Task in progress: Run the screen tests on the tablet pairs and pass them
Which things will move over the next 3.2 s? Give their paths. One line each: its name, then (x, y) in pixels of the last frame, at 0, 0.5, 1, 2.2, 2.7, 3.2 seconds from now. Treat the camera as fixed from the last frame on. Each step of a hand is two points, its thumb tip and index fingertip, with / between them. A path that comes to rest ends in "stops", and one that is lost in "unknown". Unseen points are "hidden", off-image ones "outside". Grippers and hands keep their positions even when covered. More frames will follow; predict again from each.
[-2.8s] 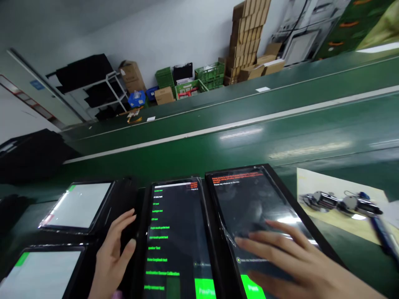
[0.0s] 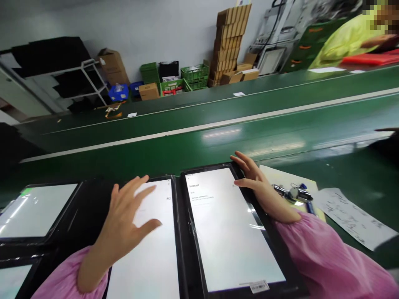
black tray with two tablets: (186, 237) (186, 222) (176, 152) (191, 149) stops
clear screen film: hidden hidden hidden (226, 221) (221, 222) (215, 223)
right hand: (233, 178)/(233, 150) (263, 194)/(250, 177) (203, 135)/(203, 134) (227, 185)/(227, 187) unknown

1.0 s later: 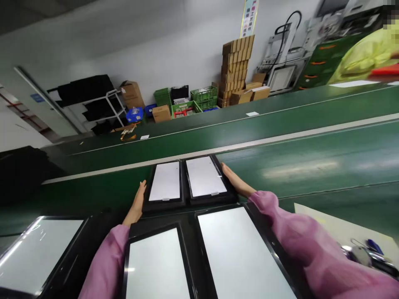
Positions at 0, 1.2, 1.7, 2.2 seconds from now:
black tray with two tablets: (185, 181) (202, 174) stops
left hand: (141, 176)/(147, 176) outside unknown
right hand: (216, 164)/(215, 162) (256, 249)/(255, 247) unknown

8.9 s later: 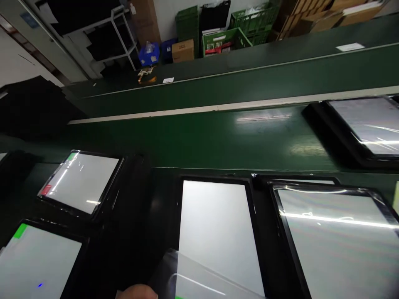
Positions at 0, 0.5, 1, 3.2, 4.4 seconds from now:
black tray with two tablets: (274, 249) (274, 249) (274, 249) (274, 249) (267, 253)

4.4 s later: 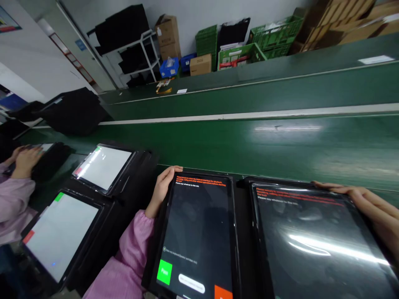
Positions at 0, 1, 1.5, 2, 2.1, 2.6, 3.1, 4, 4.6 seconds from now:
black tray with two tablets: (246, 245) (250, 251) (248, 255) stops
left hand: (175, 167)/(181, 172) (160, 178)/(167, 173) (150, 261)/(149, 232) (156, 257)/(153, 226) (160, 238)/(156, 207) (171, 194)/(182, 190) (182, 188)/(188, 185) (180, 193)/(187, 186) (197, 201)/(199, 184)
right hand: (340, 187)/(328, 193) (385, 203)/(355, 196) unknown

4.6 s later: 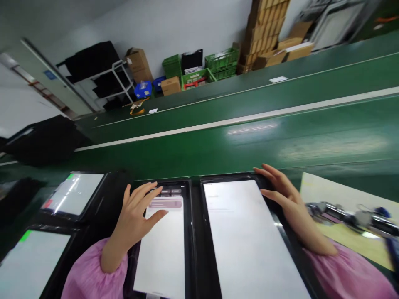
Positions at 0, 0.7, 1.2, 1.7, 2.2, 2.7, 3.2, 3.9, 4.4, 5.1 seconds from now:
black tray with two tablets: (199, 237) (199, 237) (193, 180) (190, 149) (258, 150) stops
black tray with two tablets: hidden hidden hidden (206, 232) (206, 232) (204, 236) (203, 237) (204, 241) stops
clear screen film: hidden hidden hidden (243, 232) (243, 232) (243, 232) (243, 232) (240, 215) stops
left hand: (161, 206)/(161, 191) (178, 223)/(179, 203) unknown
right hand: (259, 186)/(261, 166) (261, 194)/(262, 165) unknown

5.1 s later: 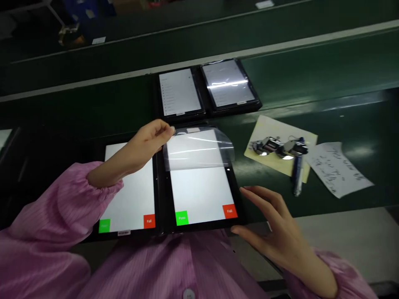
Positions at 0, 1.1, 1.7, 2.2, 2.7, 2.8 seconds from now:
clear screen film: (198, 149) hidden hidden (191, 179) (182, 182) (182, 182)
clear screen film: (130, 191) (130, 191) (131, 189) (114, 205) (97, 220) (100, 197)
left hand: (176, 121)/(172, 131) (146, 136)/(150, 137) (127, 187)/(127, 188) unknown

